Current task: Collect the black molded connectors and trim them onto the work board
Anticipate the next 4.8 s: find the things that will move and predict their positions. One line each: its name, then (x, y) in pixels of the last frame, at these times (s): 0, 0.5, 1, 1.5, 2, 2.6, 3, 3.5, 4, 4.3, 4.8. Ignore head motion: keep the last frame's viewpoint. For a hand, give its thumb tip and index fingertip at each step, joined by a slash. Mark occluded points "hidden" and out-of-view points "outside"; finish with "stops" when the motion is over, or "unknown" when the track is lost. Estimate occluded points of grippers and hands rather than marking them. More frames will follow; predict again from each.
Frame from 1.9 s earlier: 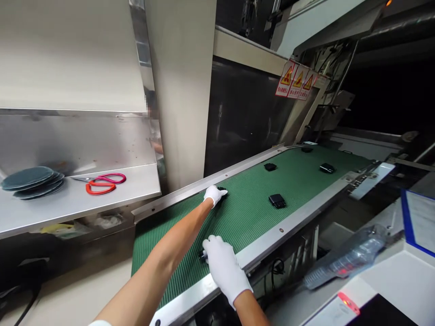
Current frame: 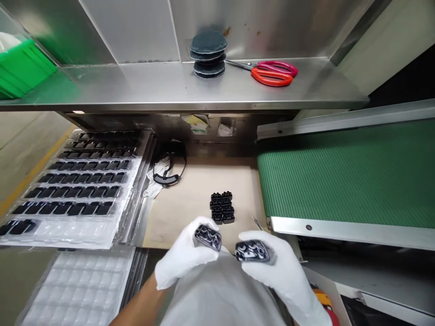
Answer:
black molded connector: (207, 237) (215, 233) (198, 244) (207, 241) (208, 257) (222, 252) (216, 239) (211, 254) (206, 256) (206, 255) (203, 242)
black molded connector: (252, 251) (244, 240) (229, 229) (227, 230) (227, 230) (227, 230) (227, 230) (227, 230) (222, 230) (220, 231) (216, 229)
trimming knife with cream handle: (258, 224) (258, 224) (258, 224) (255, 229) (206, 251) (244, 238) (251, 235) (264, 227) stops
left hand: (223, 255)/(216, 234) (219, 246)/(219, 234) (191, 229)/(198, 236) (205, 256)/(220, 218) (216, 297)/(221, 255) (236, 286)/(236, 249) (226, 259)/(226, 238) (225, 273)/(214, 246) (220, 277)/(204, 248) (220, 275)/(205, 248) (212, 251)/(203, 240)
right hand: (238, 264)/(236, 238) (242, 248)/(236, 233) (235, 237)/(233, 227) (261, 236)/(259, 236) (243, 268)/(225, 248) (272, 251)/(251, 227) (254, 238)/(247, 230) (248, 233)/(247, 222) (234, 239)/(237, 229) (233, 238)/(234, 230) (227, 238)/(227, 234)

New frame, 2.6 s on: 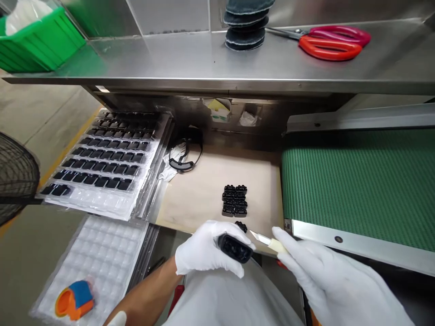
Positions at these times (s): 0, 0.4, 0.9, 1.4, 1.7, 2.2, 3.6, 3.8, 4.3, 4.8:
black molded connector: (235, 248) (229, 234) (224, 250) (224, 253) (225, 252) (216, 234) (221, 248) (227, 250) (223, 235) (227, 222)
black molded connector: (241, 226) (241, 226) (241, 226) (235, 225) (234, 225) (235, 226) (287, 266) (284, 266) (255, 236) (245, 230)
trimming knife with cream handle: (272, 244) (266, 235) (277, 228) stops
left hand: (249, 286)/(251, 248) (239, 256)/(239, 234) (236, 270)/(226, 239) (232, 272)/(217, 240) (231, 270)/(217, 240) (222, 243)/(214, 231) (240, 265)/(227, 240) (243, 267)/(229, 241) (227, 225)/(228, 232) (225, 218)/(225, 233)
right hand: (295, 259)/(272, 229) (268, 238)/(260, 228) (259, 231)/(259, 219) (243, 234)/(247, 224) (242, 233)/(243, 225) (237, 232)/(237, 228) (301, 298)/(274, 265) (293, 291)/(271, 261) (251, 241)/(250, 234) (246, 235)/(246, 219)

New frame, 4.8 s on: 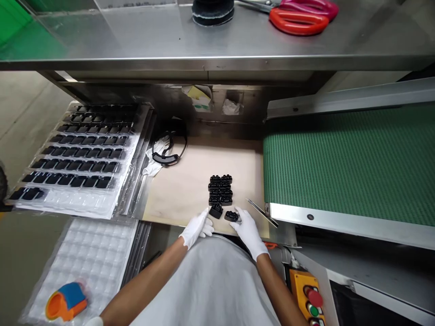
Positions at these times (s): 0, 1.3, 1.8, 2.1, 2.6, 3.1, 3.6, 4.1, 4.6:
black molded connector: (232, 216) hidden hidden hidden hidden (227, 205) stops
black molded connector: hidden hidden outside outside hidden (286, 223) (231, 255) (244, 250) (250, 239)
black molded connector: hidden outside outside outside outside (243, 217) (204, 247) (211, 237) (220, 229)
left hand: (212, 207)/(212, 221) outside/(404, 171) unknown

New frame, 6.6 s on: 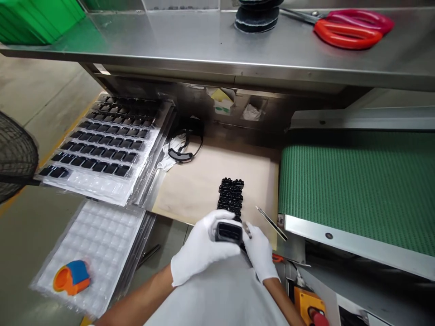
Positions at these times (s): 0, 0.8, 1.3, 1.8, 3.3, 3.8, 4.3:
black molded connector: (245, 228) (233, 221) stops
black molded connector: (229, 233) (221, 220) stops
black molded connector: hidden hidden hidden hidden outside (265, 300) (195, 207)
left hand: (237, 246)/(231, 222) (219, 226)/(211, 224) (217, 225)/(211, 228) outside outside (269, 314)/(259, 286) (198, 212)/(196, 202)
right hand: (245, 231)/(246, 225) (229, 236)/(225, 236) (223, 230)/(219, 236) unknown

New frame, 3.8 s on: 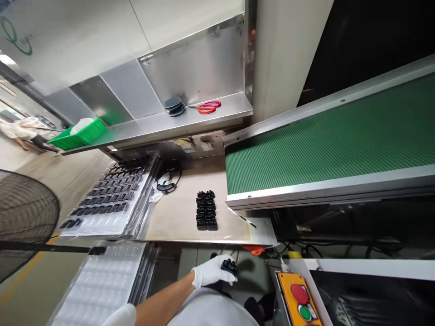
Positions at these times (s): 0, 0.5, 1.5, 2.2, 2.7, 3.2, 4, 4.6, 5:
black molded connector: (212, 227) (212, 227) outside hidden hidden hidden hidden hidden hidden
black molded connector: (202, 227) (202, 227) (289, 299) hidden hidden hidden hidden hidden hidden
black molded connector: (229, 267) (179, 221) hidden hidden hidden (181, 224) (181, 224) (176, 227) (171, 228)
black molded connector: hidden (229, 220) (233, 217) (233, 217) (233, 217) (233, 217) (233, 217) (223, 222) (187, 233)
left hand: (238, 283)/(234, 270) (184, 228)/(182, 219) (315, 323)/(325, 321) unknown

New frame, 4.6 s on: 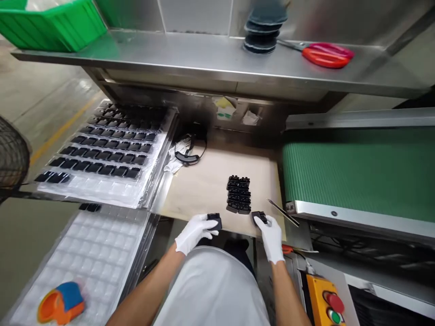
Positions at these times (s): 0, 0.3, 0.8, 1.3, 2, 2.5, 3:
black molded connector: (214, 222) (225, 234) (235, 230) (250, 247) (244, 225) (261, 258) outside
black molded connector: (259, 218) (244, 243) (252, 240) (275, 259) (269, 225) (266, 224) (266, 224)
left hand: (218, 222)/(219, 220) (231, 233)/(234, 234) (242, 237)/(241, 231) (253, 246)/(262, 225) (258, 240)/(251, 239) (268, 277)/(260, 254) outside
right hand: (255, 216)/(259, 216) (244, 242)/(238, 234) (251, 240)/(245, 237) (274, 260)/(270, 235) (267, 223)/(262, 222) (266, 285)/(265, 281) unknown

